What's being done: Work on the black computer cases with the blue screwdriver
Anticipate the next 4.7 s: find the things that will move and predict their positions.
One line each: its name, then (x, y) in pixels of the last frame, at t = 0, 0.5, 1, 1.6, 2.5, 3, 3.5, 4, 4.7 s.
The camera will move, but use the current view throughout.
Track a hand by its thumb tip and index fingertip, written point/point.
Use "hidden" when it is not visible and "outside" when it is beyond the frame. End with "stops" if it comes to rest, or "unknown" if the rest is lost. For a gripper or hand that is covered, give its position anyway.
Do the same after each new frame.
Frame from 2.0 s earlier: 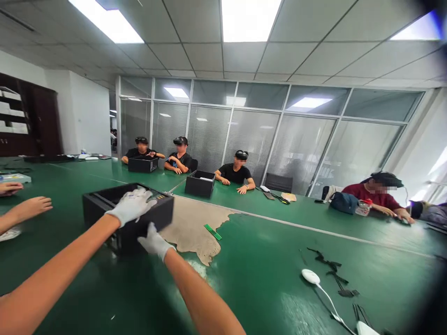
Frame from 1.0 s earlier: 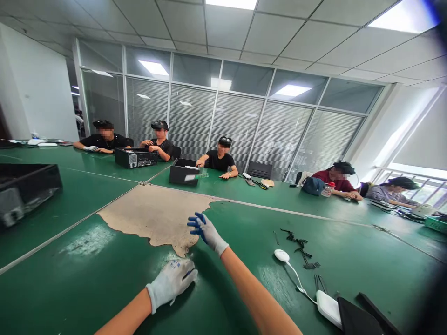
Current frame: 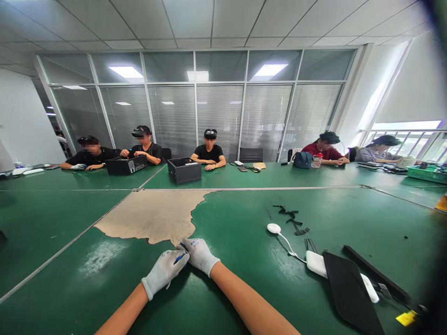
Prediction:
left hand: (188, 255)/(186, 265) (189, 256)/(186, 266) (172, 249)/(177, 245) (171, 245)/(176, 242) unknown
right hand: (179, 248)/(183, 250) (180, 250)/(182, 251) (180, 249)/(181, 251) (180, 247)/(182, 249) (179, 246)/(181, 247) (179, 243)/(181, 247) (184, 241)/(185, 246) (179, 242)/(176, 245) (178, 243)/(178, 247)

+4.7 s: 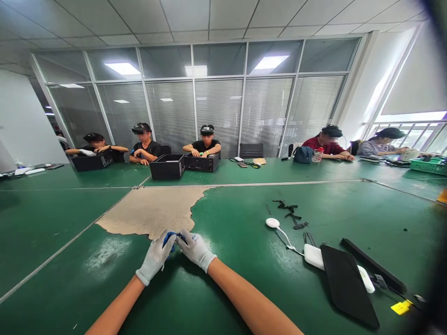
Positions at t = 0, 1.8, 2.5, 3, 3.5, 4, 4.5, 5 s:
right hand: (177, 239)/(178, 242) (179, 240)/(180, 242) (179, 242)/(180, 245) (180, 245)/(181, 246) (178, 247)/(179, 248) (177, 248)/(180, 251) (175, 249)/(178, 251) (173, 251)/(177, 252)

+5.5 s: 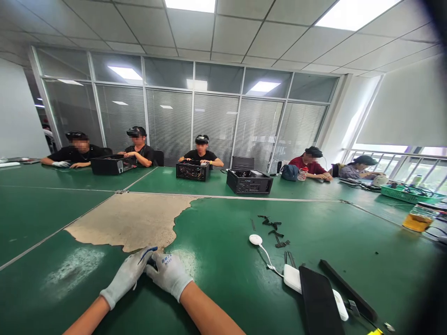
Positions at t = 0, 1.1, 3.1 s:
black computer case with red interior: (249, 182) (249, 182) (193, 210)
left hand: (140, 262)/(154, 250) (150, 266)/(158, 258) (142, 259)/(159, 248)
right hand: (145, 266)/(150, 263) (161, 257)/(162, 257) (184, 219)/(196, 213)

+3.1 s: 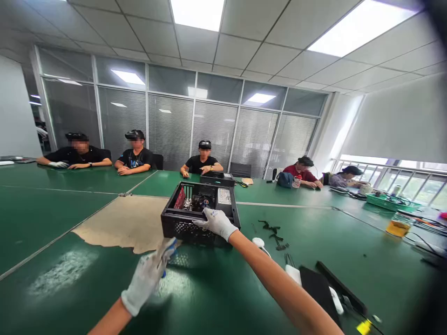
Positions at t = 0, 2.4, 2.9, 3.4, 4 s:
black computer case with red interior: (201, 214) (180, 251) (63, 218) (63, 218) hidden
black computer case with blue fan: (218, 180) (218, 180) (218, 180) (218, 180) (193, 199)
left hand: (161, 259)/(173, 250) (220, 252)/(206, 240) (236, 288)/(227, 286) (210, 241)/(213, 238) (189, 234)/(203, 226)

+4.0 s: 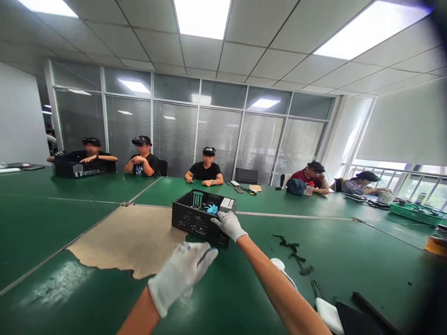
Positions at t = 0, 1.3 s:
black computer case with blue fan: (203, 217) (213, 278)
left hand: (199, 262)/(216, 252) (198, 260)/(198, 251)
right hand: (213, 219)/(219, 218) (215, 270)/(212, 267)

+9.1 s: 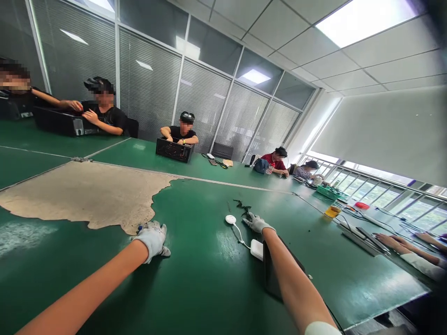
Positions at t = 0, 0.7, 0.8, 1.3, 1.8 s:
bunch of small black plastic clips: (244, 208) (239, 203) (239, 199) (233, 199) (232, 200)
right hand: (244, 218)/(249, 213) (245, 205)/(249, 206) (241, 200)/(246, 200) (241, 204)/(240, 202) (237, 200)/(239, 197)

